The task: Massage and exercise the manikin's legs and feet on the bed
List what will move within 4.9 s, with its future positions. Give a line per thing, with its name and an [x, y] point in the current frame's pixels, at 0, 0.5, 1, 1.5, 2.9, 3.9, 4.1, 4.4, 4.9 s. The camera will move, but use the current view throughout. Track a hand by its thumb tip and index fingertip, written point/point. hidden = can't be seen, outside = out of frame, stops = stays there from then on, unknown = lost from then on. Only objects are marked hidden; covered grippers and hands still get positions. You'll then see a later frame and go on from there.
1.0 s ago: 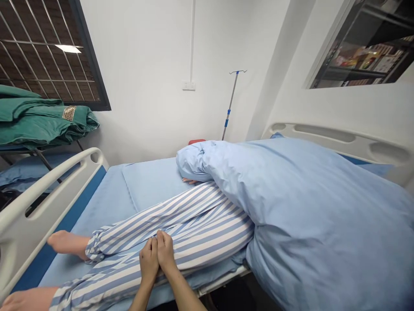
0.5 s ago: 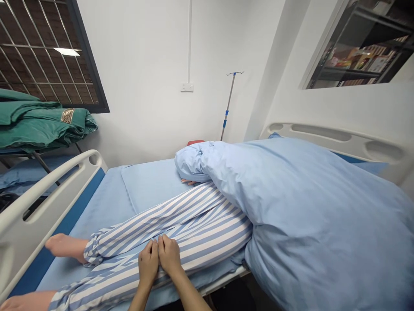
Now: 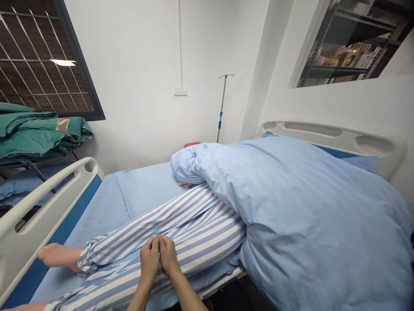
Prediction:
manikin leg in striped pajamas: [146, 269] [147, 272] [148, 271] [161, 265] [161, 266] [160, 265] [162, 263] [164, 261] [165, 260]
left hand: [158, 237]/[159, 247] [160, 243]/[163, 252] [165, 243]/[163, 255] [177, 233]/[179, 243] [185, 230]/[188, 239] [188, 233]/[190, 240] [190, 226]/[193, 235] [194, 226]/[197, 234] [195, 229]/[198, 232]
right hand: [160, 235]/[157, 248] [164, 233]/[161, 246] [172, 236]/[169, 246] [182, 227]/[181, 239] [189, 225]/[189, 235] [193, 225]/[191, 235] [195, 224]/[192, 234] [197, 223]/[195, 233] [196, 221]/[196, 230]

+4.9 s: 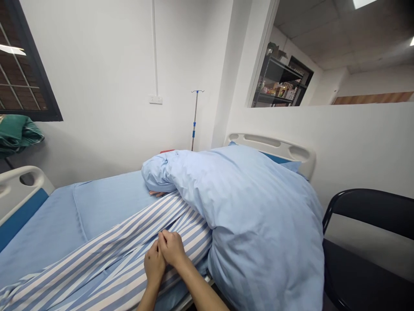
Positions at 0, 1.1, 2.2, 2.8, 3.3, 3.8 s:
manikin leg in striped pajamas: [119, 289] [133, 273] [137, 274] [135, 278] [120, 295] [110, 305]
left hand: [160, 242]/[164, 245] [171, 229]/[175, 237] [179, 223]/[181, 233] [180, 227]/[184, 235] [183, 228]/[187, 236] [81, 283]/[81, 300]
right hand: [161, 232]/[160, 243] [175, 223]/[174, 234] [182, 221]/[181, 231] [183, 219]/[184, 230] [189, 219]/[190, 228] [188, 221]/[190, 230]

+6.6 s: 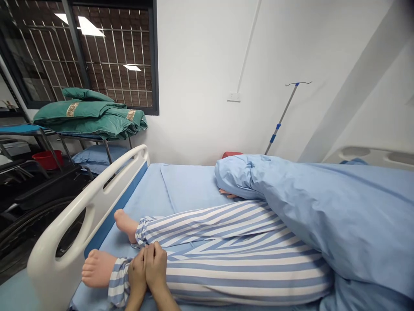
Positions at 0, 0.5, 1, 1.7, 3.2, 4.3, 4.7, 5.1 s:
manikin leg in striped pajamas: [213, 276] [212, 279] [206, 280] [206, 275] [202, 275] [204, 274] stops
right hand: [151, 244]/[147, 255] [151, 246]/[147, 259] [156, 243]/[149, 256] [159, 240]/[154, 253] [168, 243]/[162, 252] [183, 240]/[173, 251] [183, 241]/[174, 251] [184, 243]/[179, 251]

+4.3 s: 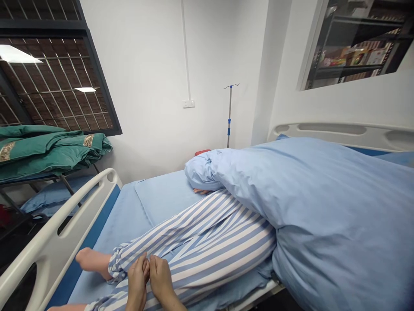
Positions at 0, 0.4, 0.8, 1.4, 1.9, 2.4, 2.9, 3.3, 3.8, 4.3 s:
right hand: [153, 255]/[147, 270] [154, 256]/[148, 269] [154, 257]/[153, 267] [164, 248]/[157, 261] [163, 249]/[159, 264] [166, 252]/[164, 266] [169, 248]/[166, 262] [170, 248]/[168, 261] [173, 251]/[172, 264] [182, 243]/[180, 255]

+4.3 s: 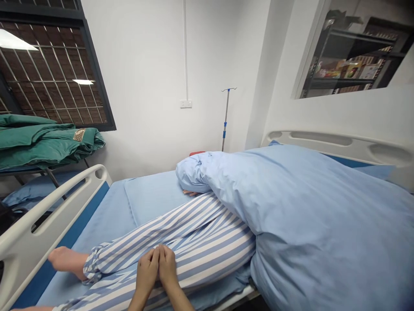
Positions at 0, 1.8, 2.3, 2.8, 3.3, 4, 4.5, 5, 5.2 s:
left hand: [158, 248]/[159, 261] [170, 243]/[173, 253] [171, 247]/[175, 255] [174, 241]/[174, 254] [181, 245]/[184, 253] [182, 244]/[185, 253] [186, 233]/[189, 245] [189, 239]/[194, 247] [191, 241]/[194, 249]
right hand: [161, 245]/[157, 257] [173, 236]/[169, 248] [173, 238]/[172, 249] [181, 237]/[179, 250] [183, 236]/[184, 249] [188, 237]/[186, 247] [192, 235]/[189, 247] [193, 234]/[191, 247] [193, 233]/[192, 244]

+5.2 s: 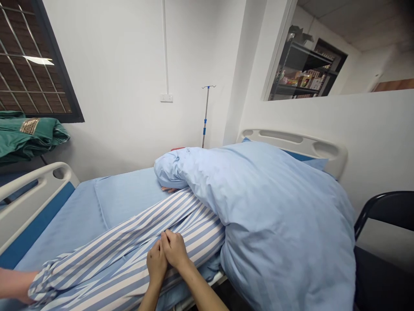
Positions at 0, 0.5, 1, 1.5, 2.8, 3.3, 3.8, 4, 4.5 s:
manikin leg in striped pajamas: [127, 282] [131, 283] [137, 275] [136, 277] [143, 268] [143, 269] [151, 264] [151, 264] [134, 277]
left hand: [163, 240]/[167, 248] [165, 240]/[169, 248] [172, 227]/[175, 236] [173, 234]/[177, 238] [184, 223]/[188, 230] [185, 224]/[189, 231] [193, 210]/[194, 221] [193, 214]/[195, 224] [192, 219]/[197, 228]
right hand: [164, 232]/[163, 243] [171, 231]/[168, 242] [175, 228]/[173, 240] [173, 224]/[173, 236] [187, 219]/[186, 229] [189, 218]/[187, 228] [198, 214]/[194, 225] [198, 214]/[195, 224] [196, 210]/[197, 221]

